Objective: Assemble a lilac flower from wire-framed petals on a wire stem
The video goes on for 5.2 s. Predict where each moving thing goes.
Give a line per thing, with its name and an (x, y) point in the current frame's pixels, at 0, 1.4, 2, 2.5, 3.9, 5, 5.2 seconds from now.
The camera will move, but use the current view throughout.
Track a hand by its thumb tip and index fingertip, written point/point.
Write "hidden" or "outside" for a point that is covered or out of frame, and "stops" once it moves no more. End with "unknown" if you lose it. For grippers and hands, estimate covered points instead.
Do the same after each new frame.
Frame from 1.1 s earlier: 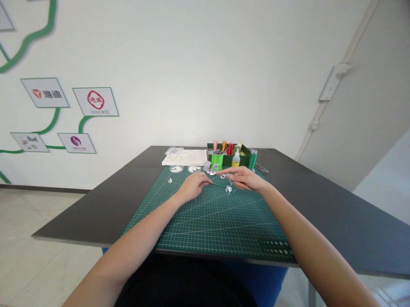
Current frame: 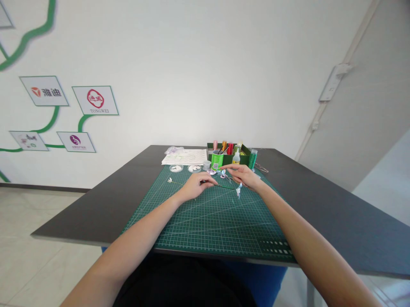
green wire stem with pale lilac petals: (229, 188) (224, 171) (221, 168) (217, 163) (206, 158) (217, 167) (217, 167)
left hand: (214, 184)/(218, 185) (209, 176)/(214, 173) (208, 174)/(212, 171) (206, 171)/(209, 168) (200, 168)/(202, 163) (202, 172)/(210, 170) (202, 172)/(210, 169)
right hand: (227, 170)/(219, 170) (223, 175)/(219, 175) (222, 177)/(215, 177) (222, 178)/(215, 177) (239, 173)/(239, 171) (224, 165)/(218, 165) (225, 165)/(220, 164)

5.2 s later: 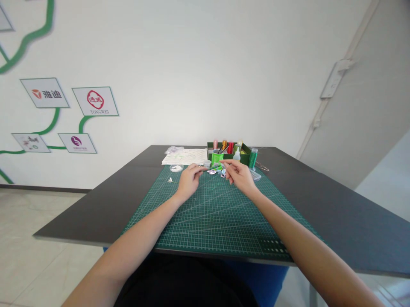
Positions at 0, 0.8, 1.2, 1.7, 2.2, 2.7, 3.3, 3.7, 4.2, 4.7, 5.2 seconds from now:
left hand: (201, 172)/(209, 169) (201, 172)/(209, 169) (201, 172)/(209, 169) (202, 172)/(211, 170) (202, 172)/(209, 170) (202, 174)/(209, 171) (204, 175)/(209, 171) (204, 175)/(209, 172) (205, 174)/(208, 170) (210, 175)/(212, 171) (210, 176)/(212, 171)
right hand: (225, 164)/(219, 164) (224, 164)/(221, 159) (223, 166)/(224, 155) (223, 168)/(221, 157) (221, 170)/(221, 155) (225, 168)/(221, 158) (226, 170)/(222, 154) (229, 168)/(222, 158) (220, 175)/(221, 158) (209, 182)/(205, 172) (212, 177)/(208, 177)

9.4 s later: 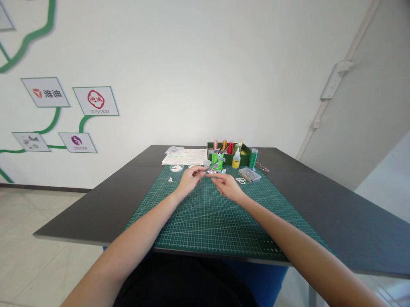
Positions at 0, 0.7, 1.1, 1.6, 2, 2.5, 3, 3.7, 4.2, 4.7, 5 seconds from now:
green wire stem with pale lilac petals: (215, 164) (214, 165) (214, 170) (216, 173) (216, 174) (217, 176) (217, 175) (218, 183) (222, 188) (224, 193) (225, 193)
left hand: (206, 173)/(207, 171) (202, 174)/(206, 170) (202, 176)/(207, 172) (203, 178)/(208, 176) (205, 179)/(211, 179) (206, 181)/(211, 181) (205, 181)/(210, 182) (206, 184)/(212, 185) (207, 186)/(212, 188) (209, 189)/(215, 191) (211, 189)/(217, 191)
right hand: (212, 179)/(205, 177) (211, 183)/(204, 183) (210, 183)/(203, 184) (210, 182)/(204, 183) (211, 182)/(205, 182) (211, 183)/(204, 181) (210, 183)/(204, 182) (216, 176)/(210, 175) (220, 172)/(214, 171) (224, 171)/(217, 168) (225, 171)/(219, 169)

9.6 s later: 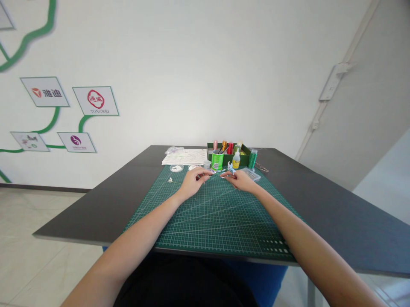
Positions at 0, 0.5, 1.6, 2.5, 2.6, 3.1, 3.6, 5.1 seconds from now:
green wire stem with pale lilac petals: (224, 171) (222, 170) (217, 164) (218, 167) (219, 167) stops
right hand: (225, 177)/(221, 178) (229, 175)/(226, 178) (246, 175)/(242, 174) (225, 173)/(222, 169) (221, 174)/(219, 170) (210, 184)/(209, 176) (209, 183)/(209, 176) (211, 177)/(209, 179)

